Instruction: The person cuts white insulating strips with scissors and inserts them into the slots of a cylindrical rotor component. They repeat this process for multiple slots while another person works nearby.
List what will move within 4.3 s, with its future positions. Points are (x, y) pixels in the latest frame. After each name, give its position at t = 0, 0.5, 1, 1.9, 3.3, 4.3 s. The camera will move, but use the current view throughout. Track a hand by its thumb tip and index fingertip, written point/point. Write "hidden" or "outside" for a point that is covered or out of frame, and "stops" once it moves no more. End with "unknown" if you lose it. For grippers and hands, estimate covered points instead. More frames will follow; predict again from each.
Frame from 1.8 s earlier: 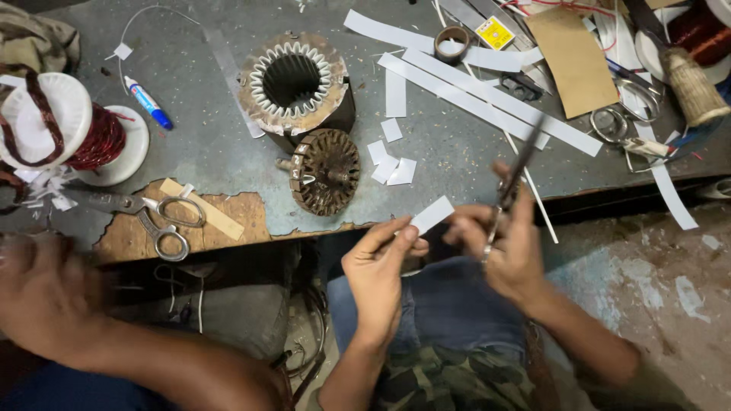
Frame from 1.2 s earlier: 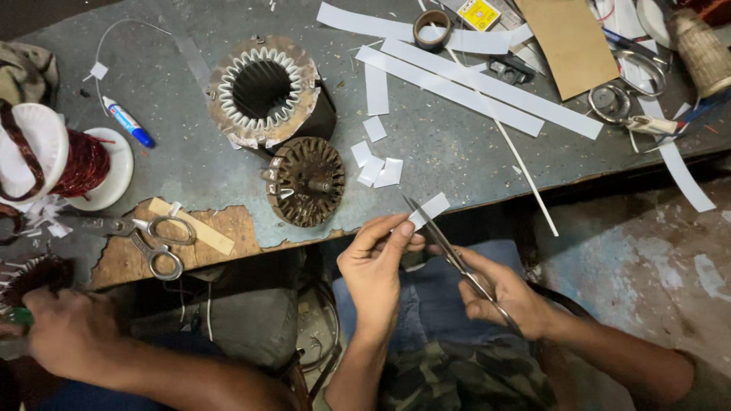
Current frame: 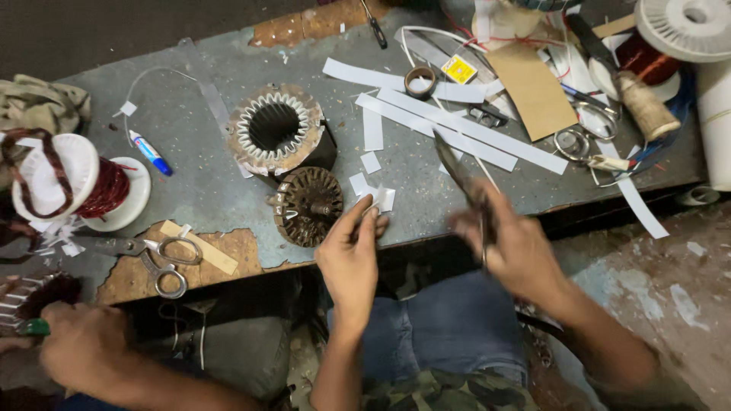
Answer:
large dark-bladed scissors: (476, 201) (474, 209) (459, 273) (511, 232) (476, 303) (454, 307)
short white insulating strip: hidden (455, 223) (445, 242) (426, 279) (404, 260) (418, 263)
left hand: (372, 215)/(367, 199) (428, 296)/(433, 282) (428, 301)/(435, 284) (404, 292)/(410, 272) (391, 266)/(390, 254) (407, 267)/(407, 255)
right hand: (464, 230)/(472, 179) (473, 240)/(461, 178) (452, 288)/(445, 239) (437, 273)/(470, 228) (466, 341)/(463, 275) (449, 358)/(434, 291)

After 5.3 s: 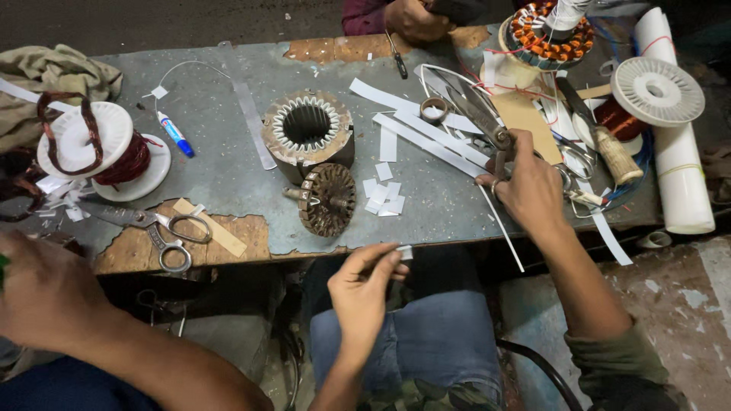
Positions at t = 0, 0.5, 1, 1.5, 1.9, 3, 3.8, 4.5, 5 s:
large dark-bladed scissors: (498, 137) (513, 139) (530, 242) (526, 252) (522, 247) (477, 260) (433, 295) (430, 294) (461, 217)
long white insulating strip: (429, 145) (454, 107) (540, 196) (527, 215) (505, 222) (464, 208) (466, 204) (464, 186) (464, 186)
short white insulating strip: (404, 252) (431, 278) (425, 267) hidden hidden hidden hidden hidden hidden
left hand: (394, 256)/(394, 244) (425, 276)/(426, 261) (421, 273)/(419, 256) (419, 278)/(425, 262) (419, 285)/(427, 268) (390, 256)/(386, 240) (396, 253)/(396, 244) (397, 251)/(397, 242) (372, 228)/(375, 216)
right hand: (477, 178)/(511, 135) (482, 180)/(515, 138) (463, 264)/(503, 246) (448, 264)/(492, 247) (447, 271)/(490, 249) (448, 298)/(476, 242) (432, 333)/(414, 287) (427, 340)/(412, 287) (445, 247)/(474, 195)

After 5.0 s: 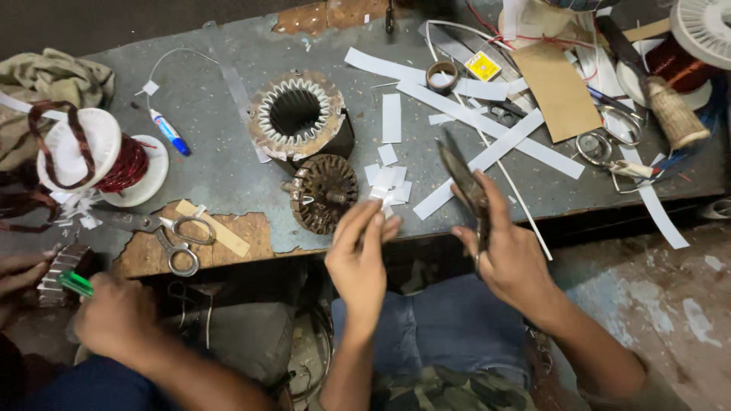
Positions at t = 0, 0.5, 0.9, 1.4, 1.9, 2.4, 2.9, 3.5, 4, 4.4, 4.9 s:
large dark-bladed scissors: (476, 200) (460, 262) (521, 235) (521, 242) (524, 242) (513, 220) (489, 307) (487, 281) (516, 261) (571, 190) (536, 137)
long white insulating strip: (480, 163) (461, 200) (515, 199) (506, 213) (511, 212) (509, 196) (508, 199) (524, 193) (532, 169) (556, 152) (556, 152)
small white insulating piece: hidden hidden hidden hidden hidden hidden hidden hidden hidden (475, 348) (456, 326)
left hand: (377, 218)/(380, 203) (387, 256)/(380, 240) (408, 274)/(414, 256) (411, 287)/(419, 269) (413, 286)/(422, 267) (417, 262)/(415, 245) (424, 252)/(422, 237) (448, 240)/(448, 229) (475, 216)/(476, 206) (458, 341)/(442, 343) outside
right hand: (460, 234)/(491, 174) (431, 278)/(450, 229) (442, 256)/(485, 226) (440, 271)/(488, 235) (440, 272)/(489, 234) (442, 254)/(482, 214) (483, 359)/(473, 287) (481, 331)/(467, 270) (509, 311)/(497, 253) (541, 227)/(563, 159) (575, 188)/(570, 171)

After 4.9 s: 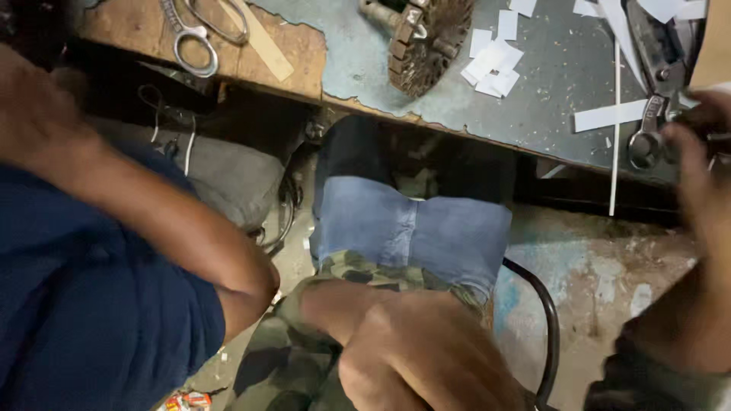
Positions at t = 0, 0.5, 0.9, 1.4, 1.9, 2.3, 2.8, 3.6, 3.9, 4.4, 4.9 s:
slotted brown rotor with shaft: (431, 40) (431, 40) (431, 40) (431, 40) (430, 20) (429, 24) (429, 16) (446, 42) (440, 48) (450, 40) (450, 32)
small white insulating piece: (524, 223) (507, 201) (480, 180) (485, 127) (428, 8) (433, 3) (424, 10) (443, 26) (431, 37) (446, 26) hidden
small white insulating piece: hidden hidden hidden hidden hidden hidden hidden (575, 49) (560, 44) (586, 41) (490, 124)
left hand: (492, 372)/(488, 359) (495, 206)/(499, 198) (470, 178)/(473, 169) (466, 133)/(467, 124) (402, 28)/outside (399, 34)/(393, 3) (431, 62)/outside (441, 63)/(413, 5) (433, 75)/(409, 21) (430, 85)/(394, 31) (474, 130)/(477, 116)
right hand: (667, 139)/(680, 119) (507, 207)/(524, 198) (491, 183)/(494, 170) (490, 141)/(499, 114) (444, 13)/outside (430, 22)/outside (495, 1)/outside (576, 80)/(599, 46) (562, 74)/(579, 33) (580, 57)/(606, 18) (497, 137)/(511, 110)

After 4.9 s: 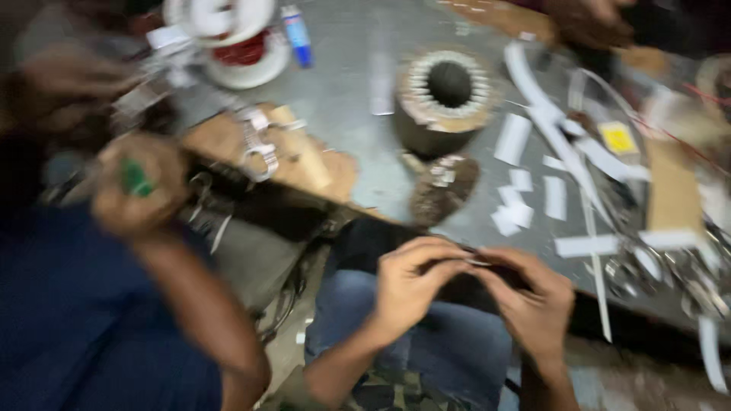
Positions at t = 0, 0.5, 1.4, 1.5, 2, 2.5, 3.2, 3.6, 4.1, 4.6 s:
slotted brown rotor with shaft: (443, 191) (443, 191) (443, 191) (443, 191) (446, 185) (453, 177) (455, 177) (455, 176) (451, 180) (447, 189)
small white insulating piece: (475, 259) (474, 250) (463, 265) (459, 269) (503, 232) (450, 187) (451, 183) (458, 182) hidden hidden
small white insulating piece: (555, 196) (555, 196) (555, 196) (555, 196) (555, 196) (555, 196) (555, 196) (555, 196) (555, 196) (561, 210)
left hand: (461, 262)/(463, 252) (463, 261)/(461, 248) (450, 267)/(455, 257) (451, 266)/(451, 260) (430, 210)/(410, 183) (443, 204)/(432, 172) (444, 202)/(436, 170) (443, 203)/(436, 169) (447, 207)/(428, 166) (442, 189)/(416, 162)
right hand: (482, 270)/(493, 249) (487, 254)/(489, 242) (480, 260)/(478, 249) (474, 268)/(473, 255) (507, 240)/(520, 228) (462, 193)/(464, 181) (460, 183)/(466, 175) (461, 189)/(475, 167) (479, 186)/(485, 174) (557, 208)/(578, 199)

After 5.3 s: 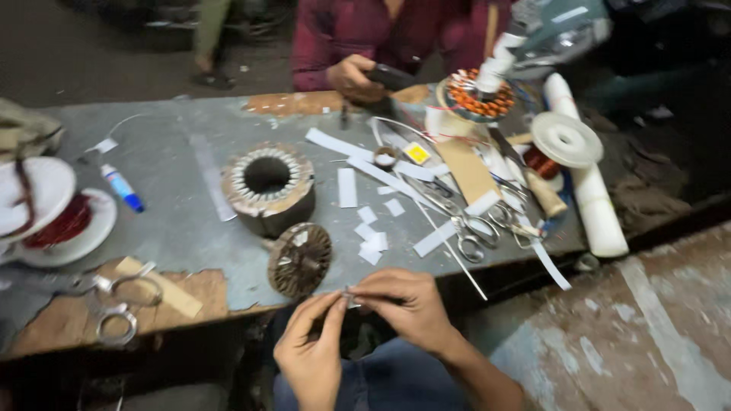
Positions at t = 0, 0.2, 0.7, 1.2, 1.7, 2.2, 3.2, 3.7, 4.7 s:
slotted brown rotor with shaft: (299, 259) (299, 259) (299, 259) (300, 248) (302, 244) (303, 244) (300, 259) stops
small white insulating piece: (349, 298) (343, 307) (342, 301) (316, 251) (308, 245) (309, 246) hidden hidden hidden
small white insulating piece: (394, 207) (394, 207) (394, 207) (394, 207) (394, 207) (394, 207) (394, 207) (396, 212) (331, 303)
left hand: (340, 303)/(334, 294) (340, 313)/(333, 304) (321, 312)/(313, 304) (292, 267)/(282, 248) (296, 267)/(284, 248) (295, 267)/(285, 247) (297, 271)/(261, 247) (300, 255)/(259, 253) (316, 311)/(308, 304)
right hand: (368, 303)/(359, 290) (356, 310)/(347, 300) (353, 303)/(344, 293) (314, 256)/(309, 246) (302, 249)/(297, 242) (306, 250)/(304, 239) (404, 207)/(403, 200) (395, 220)/(400, 198) (340, 303)/(332, 292)

